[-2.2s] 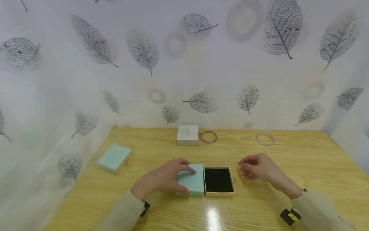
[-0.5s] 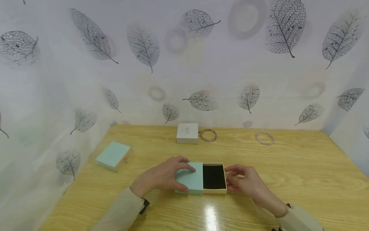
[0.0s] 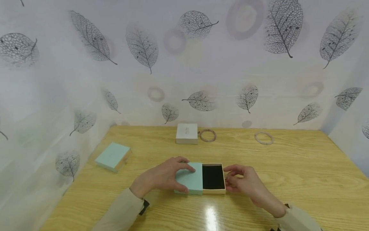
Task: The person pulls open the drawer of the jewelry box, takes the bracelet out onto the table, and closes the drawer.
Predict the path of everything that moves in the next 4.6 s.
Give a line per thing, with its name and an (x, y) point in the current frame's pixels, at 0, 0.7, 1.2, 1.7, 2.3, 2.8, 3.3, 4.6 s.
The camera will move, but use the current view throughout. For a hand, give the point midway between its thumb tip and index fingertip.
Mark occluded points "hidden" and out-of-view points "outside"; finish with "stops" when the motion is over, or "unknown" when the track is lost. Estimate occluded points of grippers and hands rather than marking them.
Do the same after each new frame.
right hand: (225, 175) (224, 175) (223, 175) (223, 175) (221, 176) (219, 175) (217, 175) (212, 174)

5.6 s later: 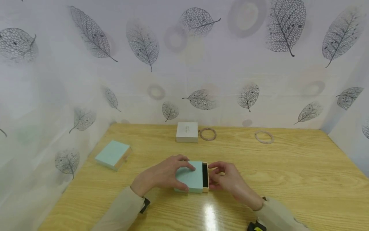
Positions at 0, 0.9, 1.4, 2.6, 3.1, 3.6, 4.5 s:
mint green jewelry box: (190, 176) (190, 176) (189, 177) (189, 176) (190, 176) (190, 177) (202, 168)
left hand: (191, 180) (191, 180) (191, 180) (191, 180) (190, 185) (190, 185) (203, 176)
right hand: (209, 172) (206, 172) (205, 172) (203, 172) (219, 175) (252, 172) (269, 174)

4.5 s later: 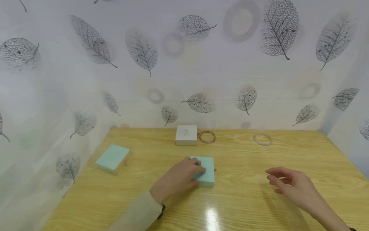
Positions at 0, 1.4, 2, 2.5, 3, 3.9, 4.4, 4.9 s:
mint green jewelry box: (201, 171) (225, 162) (230, 159) (233, 156) (235, 153) (235, 152) (236, 148) (236, 146)
left hand: (202, 178) (224, 169) (229, 165) (231, 161) (233, 158) (234, 157) (235, 153) (236, 151)

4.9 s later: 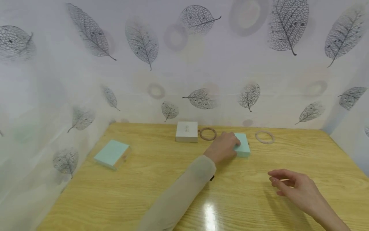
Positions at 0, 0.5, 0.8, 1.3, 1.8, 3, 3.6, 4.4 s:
mint green jewelry box: (238, 144) (238, 142) (238, 141) (239, 139) (239, 138) stops
left hand: (237, 150) (239, 148) (238, 147) (239, 145) (240, 142) (241, 139) (239, 139) (207, 146)

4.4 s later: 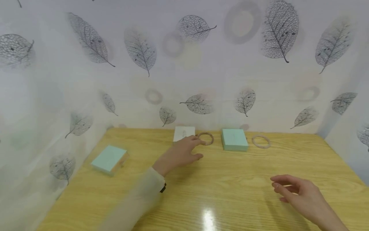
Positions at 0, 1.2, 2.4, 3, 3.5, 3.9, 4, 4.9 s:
mint green jewelry box: (109, 160) (112, 161) (128, 166) (148, 177) (157, 180) (161, 179) (161, 179) (177, 176)
left hand: (204, 150) (125, 150) (133, 161) (150, 177) (159, 180) (163, 181) (163, 183) (179, 180)
right hand: (273, 183) (272, 184) (271, 186) (270, 186) (269, 186) (268, 187) (268, 187) (245, 182)

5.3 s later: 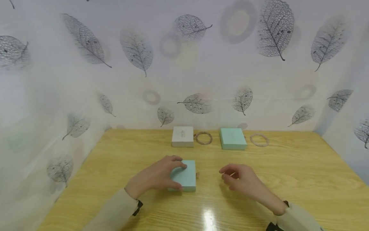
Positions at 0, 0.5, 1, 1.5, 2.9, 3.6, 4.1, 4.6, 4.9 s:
right hand: (221, 177) (203, 171) (198, 170) (199, 170) (203, 169) (206, 170) (211, 170) (213, 171) (215, 171)

